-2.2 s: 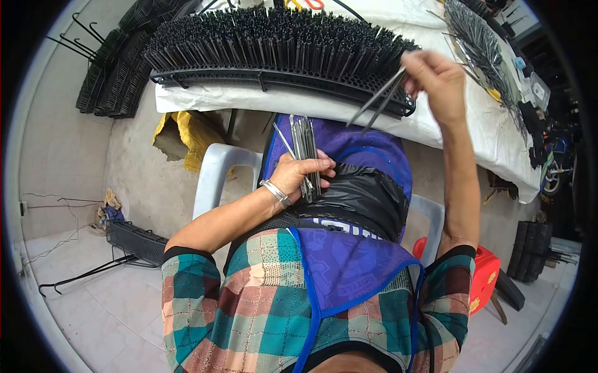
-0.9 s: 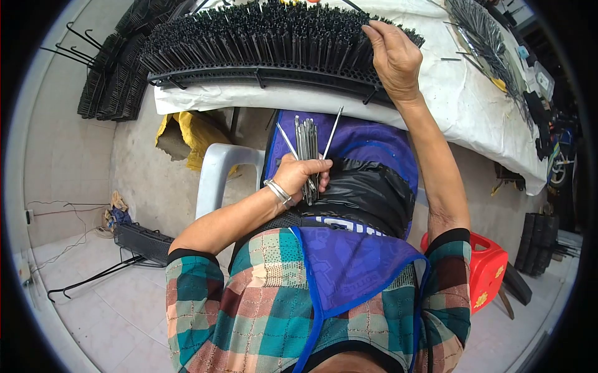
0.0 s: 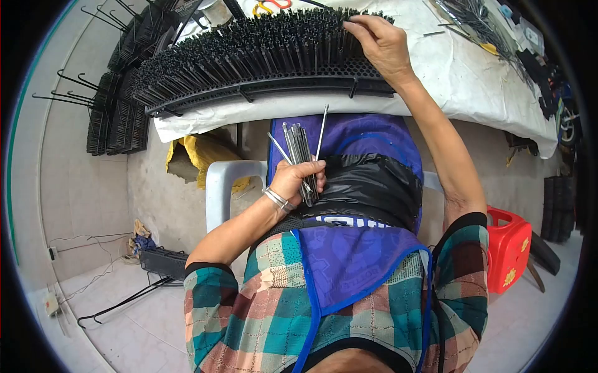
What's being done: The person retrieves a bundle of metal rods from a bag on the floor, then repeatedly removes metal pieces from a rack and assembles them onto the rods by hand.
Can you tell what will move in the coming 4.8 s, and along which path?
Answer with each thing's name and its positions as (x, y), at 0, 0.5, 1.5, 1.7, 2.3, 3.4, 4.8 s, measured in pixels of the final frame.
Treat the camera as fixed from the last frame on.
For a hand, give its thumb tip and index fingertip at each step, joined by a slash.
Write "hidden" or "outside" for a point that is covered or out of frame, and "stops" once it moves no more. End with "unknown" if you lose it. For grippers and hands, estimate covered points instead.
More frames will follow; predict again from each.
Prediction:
thin metal rod: (321, 133) (323, 133) (336, 139) (355, 63) hidden hidden hidden
thin metal rod: hidden hidden hidden hidden (328, 156) (341, 157) hidden
left hand: (323, 164)/(319, 166) (324, 164)/(320, 167) (330, 171)/(328, 165) (328, 166)/(328, 158) (327, 172)/(330, 165) (323, 165)/(326, 163) (326, 164)/(331, 159)
right hand: (344, 27)/(352, 19) (333, 41)/(340, 42) (349, 97)/(348, 94) (374, 39)/(374, 35) (316, 40)/(317, 32) (350, 131)/(347, 125) (328, 145)/(326, 137)

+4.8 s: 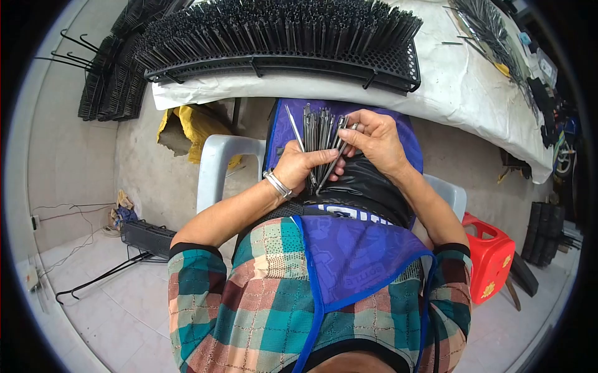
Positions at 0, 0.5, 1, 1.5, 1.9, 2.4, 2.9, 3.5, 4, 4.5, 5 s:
bundle of metal rods: (319, 146) (317, 148) (306, 143) (313, 142) (323, 153) (317, 151) stops
small bunch of metal rods: (336, 159) (341, 157) (395, 100) hidden hidden hidden hidden hidden hidden hidden hidden
thin metal rod: hidden hidden hidden hidden (350, 160) (402, 85) (371, 36) hidden hidden hidden hidden
pair of metal rods: hidden hidden hidden hidden hidden (335, 156) (334, 155) (333, 156) (333, 156) (337, 155) (353, 134)
left hand: (337, 151)/(341, 147) (337, 158)/(333, 151) (322, 136)/(328, 138) (328, 139)/(336, 139) (344, 160)/(349, 144) (336, 156)/(334, 150) (333, 155)/(332, 147) (332, 157)/(329, 147) (333, 158)/(330, 147) (339, 159)/(332, 146) (341, 156)/(337, 154)
right hand: (341, 132)/(339, 123) (348, 142)/(348, 130) (419, 91)/(420, 88) (345, 173)/(346, 168) (357, 133)/(355, 127) (428, 71)/(425, 67) (377, 20)/(380, 14) (359, 16)/(366, 3) (347, 35)/(356, 19) (339, 132)/(341, 129) (341, 146)/(336, 147)

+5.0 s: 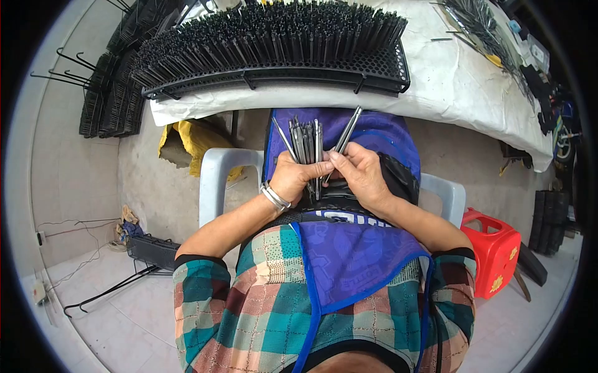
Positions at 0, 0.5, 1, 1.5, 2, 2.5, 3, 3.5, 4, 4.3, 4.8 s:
bundle of metal rods: (307, 159) (307, 157) (297, 146) (296, 145) (310, 157) (313, 160) (313, 159) (310, 156) (301, 153) stops
pair of metal rods: (344, 140) (380, 90) (368, 112) (321, 139) (334, 160) (339, 164) (339, 164) (343, 160) hidden hidden hidden
thin metal rod: hidden hidden hidden hidden hidden hidden hidden hidden (388, 61) (363, 44) hidden
left hand: (333, 162)/(330, 160) (333, 159)/(330, 157) (323, 143)/(323, 139) (320, 148)/(318, 142) (334, 165)/(334, 156) (336, 170)/(334, 164) (333, 169)/(332, 162) (333, 167)/(334, 161) (323, 156)/(320, 145) stops
right hand: (333, 152)/(328, 154) (379, 101)/(374, 108) (356, 130)/(351, 143) (317, 158)/(319, 181) (338, 136)/(336, 134) (346, 144)/(347, 145) (348, 144)/(348, 148) (353, 140)/(350, 138) (400, 49)/(411, 36) (369, 33)/(380, 19) (348, 26)/(346, 8)

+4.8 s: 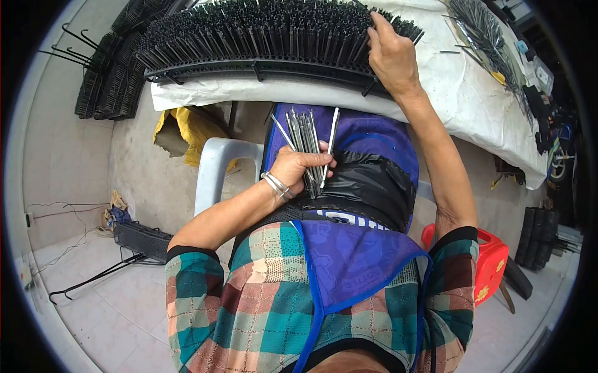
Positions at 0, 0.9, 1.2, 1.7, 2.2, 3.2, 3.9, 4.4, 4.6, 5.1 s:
bundle of metal rods: (307, 152) (307, 148) (308, 151) (324, 155) (317, 157) (306, 151) (308, 151) (315, 154) stops
thin metal rod: (330, 146) (365, 128) hidden hidden hidden hidden hidden hidden hidden hidden
thin metal rod: hidden hidden hidden (343, 165) (339, 165) (379, 50) hidden hidden hidden hidden
thin metal rod: hidden hidden hidden hidden hidden (328, 143) (328, 151) (397, 61) (381, 51) hidden
left hand: (330, 156)/(325, 147) (326, 145)/(328, 144) (327, 151)/(329, 146) (344, 167)/(342, 157) (339, 164)/(338, 162) (325, 147)/(326, 148) (327, 149)/(328, 147) (332, 155)/(338, 148) (333, 157)/(337, 149) (334, 161)/(331, 149)
right hand: (370, 29)/(370, 12) (375, 122)/(377, 115) (342, 199)/(339, 182) (348, 142)/(347, 130) (355, 140)/(353, 134) (400, 40)/(406, 34) (346, 89)/(355, 71) (423, 48)/(426, 40) (398, 37)/(403, 28) (354, 61)/(358, 42)

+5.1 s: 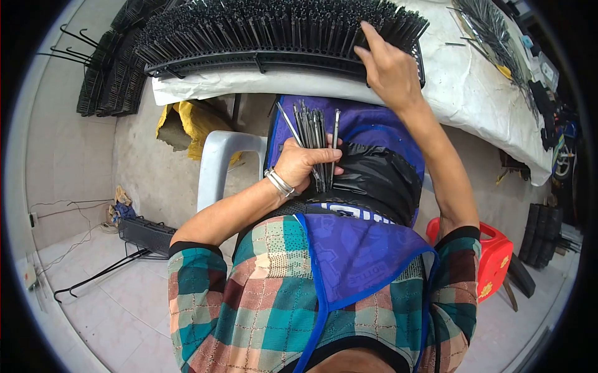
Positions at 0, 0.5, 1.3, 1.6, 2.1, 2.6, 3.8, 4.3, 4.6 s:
bundle of metal rods: (315, 146) (315, 147) (326, 149) (328, 151) (330, 157) (330, 158) (330, 155) stops
thin metal rod: (335, 147) (349, 150) (405, 29) hidden hidden hidden hidden hidden hidden
thin metal rod: hidden (337, 140) (345, 145) (347, 147) (352, 160) (388, 123) hidden hidden hidden
left hand: (339, 153)/(335, 140) (339, 150)/(335, 143) (346, 154)/(347, 151) (346, 156)/(348, 153) (349, 160)/(354, 156) (351, 172)/(358, 165) (349, 165)/(357, 161) (351, 166)/(356, 158) (346, 157)/(349, 153)
right hand: (358, 50)/(362, 31) (356, 123)/(356, 121) (419, 23)/(421, 15) (403, 22)/(406, 10) (359, 120)/(357, 101) (410, 104)/(407, 98) (357, 125)/(356, 98) (358, 140)/(364, 130) (364, 143)/(366, 140)

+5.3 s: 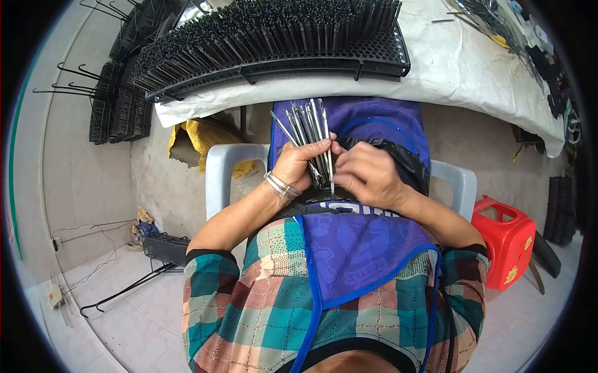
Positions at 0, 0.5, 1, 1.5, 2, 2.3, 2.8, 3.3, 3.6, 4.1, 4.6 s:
bundle of metal rods: (312, 142) (327, 153) (320, 151) (319, 151) (316, 150) stops
few thin metal rods: hidden hidden (353, 152) (364, 147) (408, 32) (411, 23) (406, 19) hidden hidden hidden hidden
left hand: (327, 138)/(333, 135) (348, 163)/(353, 152) (343, 164)/(345, 156) (337, 160)/(341, 151) (334, 155)/(338, 152) (335, 155)/(337, 153) (334, 153)/(338, 153) (335, 153)/(338, 153) (335, 154)/(339, 154) (335, 155)/(337, 153) (339, 159)/(339, 154)
right hand: (340, 179)/(344, 165) (349, 139)/(347, 134) (352, 146)/(352, 144) (366, 134)/(366, 127) (425, 26)/(426, 26) (423, 14)/(425, 14) (411, 10)/(414, 10) outside outside (385, 6)/outside (348, 134)/(344, 129)

